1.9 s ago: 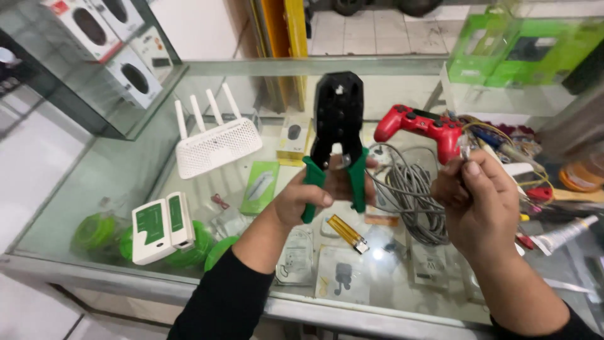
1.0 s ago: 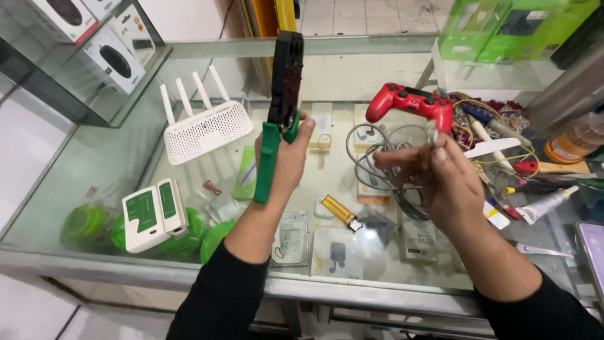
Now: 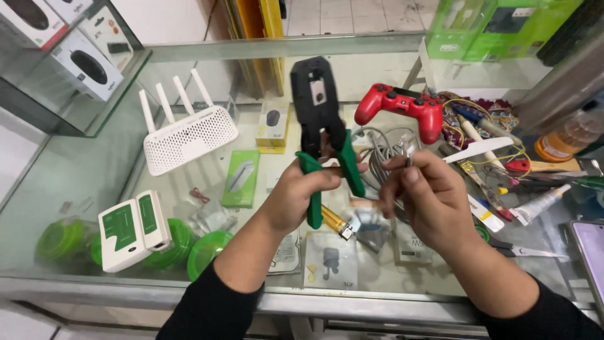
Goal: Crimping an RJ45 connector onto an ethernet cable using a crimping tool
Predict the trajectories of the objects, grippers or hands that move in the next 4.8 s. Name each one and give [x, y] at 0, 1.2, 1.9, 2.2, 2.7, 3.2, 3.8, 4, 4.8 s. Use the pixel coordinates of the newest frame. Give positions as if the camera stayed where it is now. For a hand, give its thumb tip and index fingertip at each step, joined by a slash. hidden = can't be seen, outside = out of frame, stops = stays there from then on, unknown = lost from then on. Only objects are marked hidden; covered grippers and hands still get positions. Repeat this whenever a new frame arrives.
green-handled crimping tool: [322, 134] [350, 160] [362, 179] [360, 177] [354, 175] [301, 123] [343, 129] [347, 127] [350, 157]
clear RJ45 connector: [409, 149] [448, 148] hidden hidden hidden [437, 131] [386, 166] [410, 141] [401, 135]
coiled grey ethernet cable: [382, 161] [416, 199] [381, 150] [380, 149] [386, 148] [407, 177] [427, 155] [408, 188] [406, 181]
left hand: [346, 181]/[354, 147] [354, 176]/[313, 116] [323, 171]/[335, 128] [315, 170]/[335, 127] [317, 168]/[333, 124] [288, 142]/[297, 142] [352, 188]/[341, 124] [346, 191]/[359, 132] [330, 210]/[361, 183]
right hand: [409, 175]/[389, 171] [441, 138]/[437, 144] [422, 156]/[405, 150] [418, 152]/[405, 151] [416, 153]/[407, 148] [417, 136]/[414, 133] [386, 175]/[379, 167] [410, 151]/[408, 145] [419, 152]/[418, 143]

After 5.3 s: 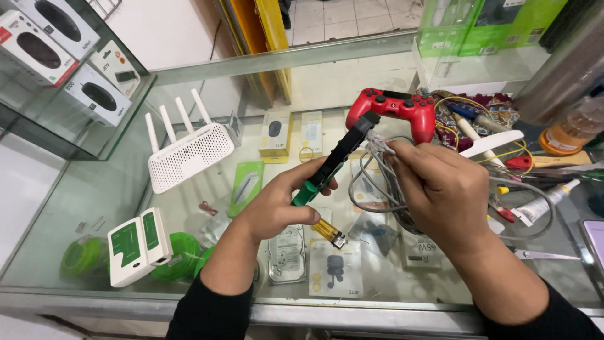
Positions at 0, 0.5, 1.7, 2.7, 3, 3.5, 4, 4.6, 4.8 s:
green-handled crimping tool: [327, 168] [329, 166] [339, 178] [326, 173] [331, 208] [306, 198] [277, 204] [275, 213] [273, 210]
clear RJ45 connector: [376, 141] [372, 143] [377, 148] [372, 163] [371, 168] [430, 148] [398, 141] [383, 154] [379, 155]
coiled grey ethernet cable: [387, 184] [384, 183] [381, 185] [394, 188] [390, 201] [394, 209] [393, 200] [391, 203] [389, 202]
left hand: [315, 220]/[337, 165] [310, 211]/[328, 149] [311, 229]/[345, 152] [311, 220]/[338, 164] [319, 263]/[335, 182] [305, 246]/[302, 165] [266, 221]/[282, 188] [261, 211]/[274, 187] [263, 209]/[271, 190]
right hand: [397, 154]/[391, 146] [386, 161]/[385, 156] [391, 163]/[392, 169] [403, 162]/[429, 124] [371, 181]/[389, 141] [443, 150]/[443, 139] [404, 141]/[403, 127] [388, 159]/[395, 141] [386, 158]/[387, 150]

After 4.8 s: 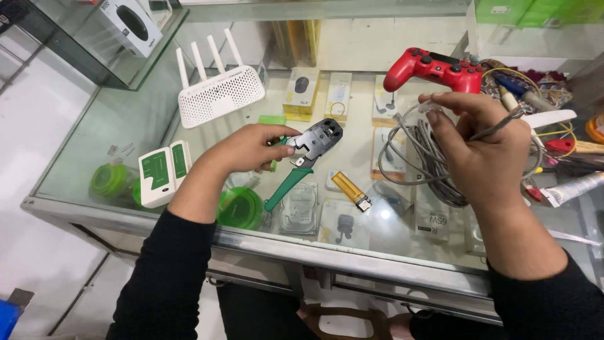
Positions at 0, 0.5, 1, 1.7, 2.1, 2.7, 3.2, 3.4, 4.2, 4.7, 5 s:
green-handled crimping tool: [303, 154] [298, 155] [294, 141] stops
clear RJ45 connector: [427, 107] [422, 109] [417, 116] [393, 104] [393, 101] [397, 108] [398, 112] [401, 115] [402, 129] [400, 132] [395, 137]
coiled grey ethernet cable: [427, 156] [421, 156] [425, 154] [418, 128] [413, 125] [413, 126] [416, 126] [419, 122] [420, 120] [415, 120] [411, 127]
left hand: [292, 152]/[301, 137] [288, 153]/[293, 136] [410, 125]/[416, 107] [386, 108]/[392, 95] [389, 105]/[395, 90] [392, 118]/[396, 98] [393, 119]/[397, 101] [397, 123]/[403, 106] [402, 140]/[406, 116] [401, 143]/[407, 124] [398, 148]/[405, 128]
right hand: [433, 111]/[437, 102] [430, 112]/[433, 104] [426, 119]/[431, 109] [438, 127]/[417, 127] [433, 138]/[411, 155] [432, 138]/[411, 154] [428, 139]/[406, 156] [428, 140]/[406, 156] [424, 145]/[405, 165] [424, 146]/[406, 167] [421, 150]/[406, 175]

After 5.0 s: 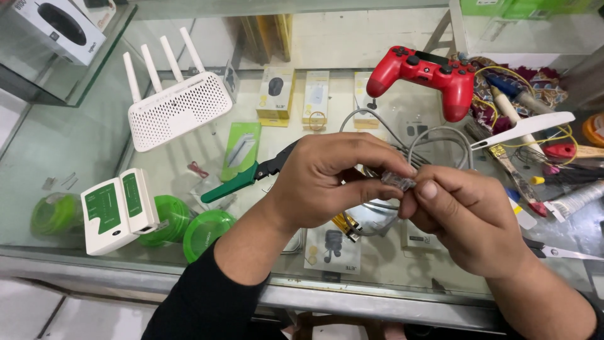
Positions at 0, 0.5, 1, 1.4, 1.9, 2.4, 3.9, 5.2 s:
clear RJ45 connector: [396, 180] [403, 178] [381, 153] [386, 163] [393, 166] [403, 146] [353, 212] [367, 218]
coiled grey ethernet cable: [411, 156] [411, 161] [392, 185] [394, 187] [397, 191] [412, 194] [409, 165] [405, 172]
left hand: [400, 194]/[408, 169] [411, 194]/[416, 170] [389, 167]/[392, 144] [395, 178]/[393, 158] [402, 180]/[399, 161] [406, 184]/[409, 126] [357, 218]/[357, 200] [378, 240]/[373, 185]
right hand: [425, 186]/[406, 213] [427, 181]/[408, 211] [416, 165]/[405, 169] [414, 166]/[416, 175] [418, 165]/[420, 173] [435, 161]/[421, 161] [376, 211]/[376, 209] [382, 211]/[383, 198]

